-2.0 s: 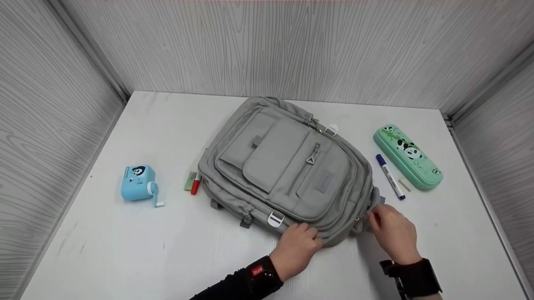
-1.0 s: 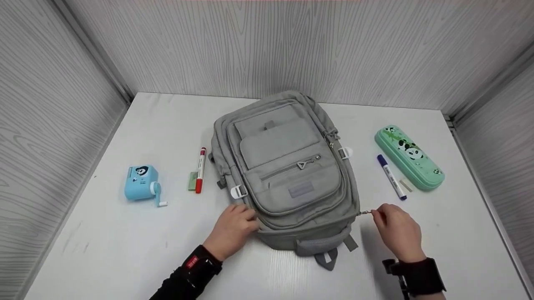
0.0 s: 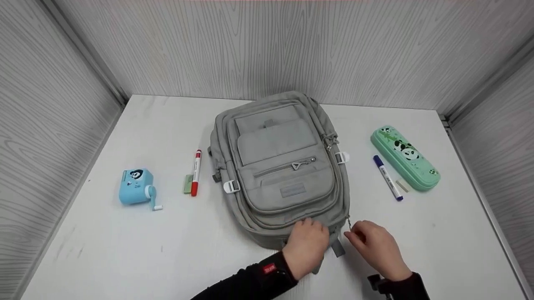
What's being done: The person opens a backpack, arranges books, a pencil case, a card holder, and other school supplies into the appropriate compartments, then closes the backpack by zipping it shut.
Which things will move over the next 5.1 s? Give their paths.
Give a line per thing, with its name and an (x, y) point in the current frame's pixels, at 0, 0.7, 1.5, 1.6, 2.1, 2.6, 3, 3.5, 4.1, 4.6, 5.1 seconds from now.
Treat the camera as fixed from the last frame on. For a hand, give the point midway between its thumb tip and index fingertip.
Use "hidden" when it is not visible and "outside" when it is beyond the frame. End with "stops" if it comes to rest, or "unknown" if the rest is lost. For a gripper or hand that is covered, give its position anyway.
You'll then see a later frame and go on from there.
gray backpack: (280, 171) (279, 172) (278, 179) stops
left hand: (316, 234) (317, 234) (293, 251) (291, 253) (287, 254) (283, 253) (277, 249) (268, 245) (256, 243) (253, 241) (254, 238)
right hand: (346, 231) (351, 221) (347, 204) (346, 199) (346, 176) (344, 163) (342, 167) (343, 166) (329, 165) (335, 173) (333, 201)

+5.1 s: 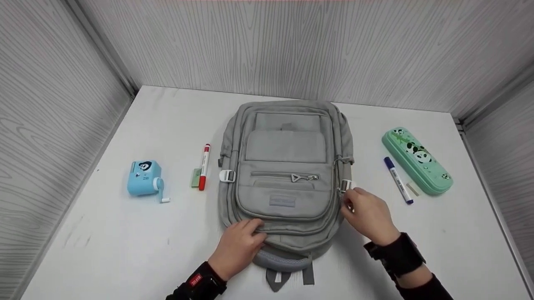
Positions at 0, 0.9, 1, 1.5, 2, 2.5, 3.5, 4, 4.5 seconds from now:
gray backpack: (285, 179) (288, 177) (289, 177) (289, 177) (289, 176) (289, 176) (293, 177) (297, 176) (303, 173)
left hand: (261, 235) (251, 220) (261, 225) (320, 245) (312, 240) (278, 233) (227, 212) (258, 224) (289, 240)
right hand: (343, 202) (315, 241) (319, 237) (327, 210) (320, 216) (321, 216) (335, 210) (346, 204) (293, 234)

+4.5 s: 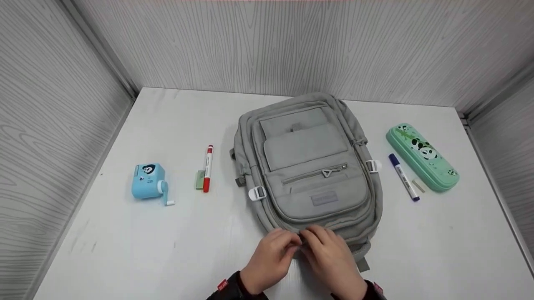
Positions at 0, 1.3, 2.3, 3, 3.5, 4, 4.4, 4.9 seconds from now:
left hand: (296, 241) (250, 180) (289, 216) (296, 234) (301, 221) (304, 191) (292, 161) (287, 158)
right hand: (300, 235) (312, 239) (312, 236) (320, 240) (338, 224) (364, 190) (426, 160) (435, 170)

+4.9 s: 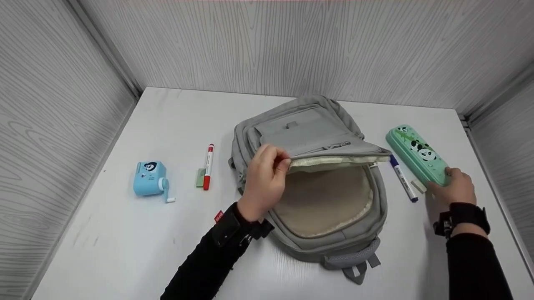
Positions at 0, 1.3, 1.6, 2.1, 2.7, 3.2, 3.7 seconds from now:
green panda pencil case: (421, 157) (377, 196) (334, 181) (313, 175) hidden hidden hidden
left hand: (284, 155) (285, 149) (285, 151) (288, 155) (288, 164) (261, 178) (152, 168)
right hand: (434, 171) (404, 202) (349, 178) (315, 162) (363, 157) (360, 157) (362, 152)

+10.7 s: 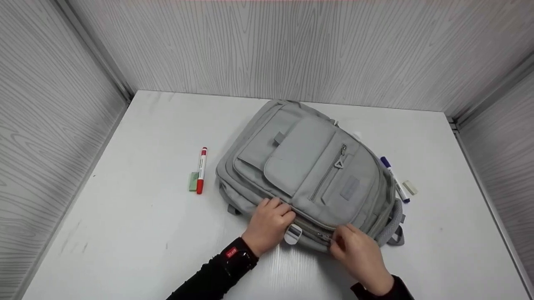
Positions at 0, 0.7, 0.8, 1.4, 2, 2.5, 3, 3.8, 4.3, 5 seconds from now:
gray backpack: (305, 177) (300, 178) (299, 178) (298, 178) (298, 178) (297, 178) (295, 180) (287, 184) (294, 174) (294, 175)
left hand: (284, 211) (254, 198) (251, 196) (297, 230) (312, 233) (313, 233) (305, 237) (256, 223) (232, 190) (288, 222)
right hand: (333, 239) (357, 238) (357, 237) (351, 240) (346, 243) (347, 243) (349, 237) (355, 227) (314, 243) (309, 243)

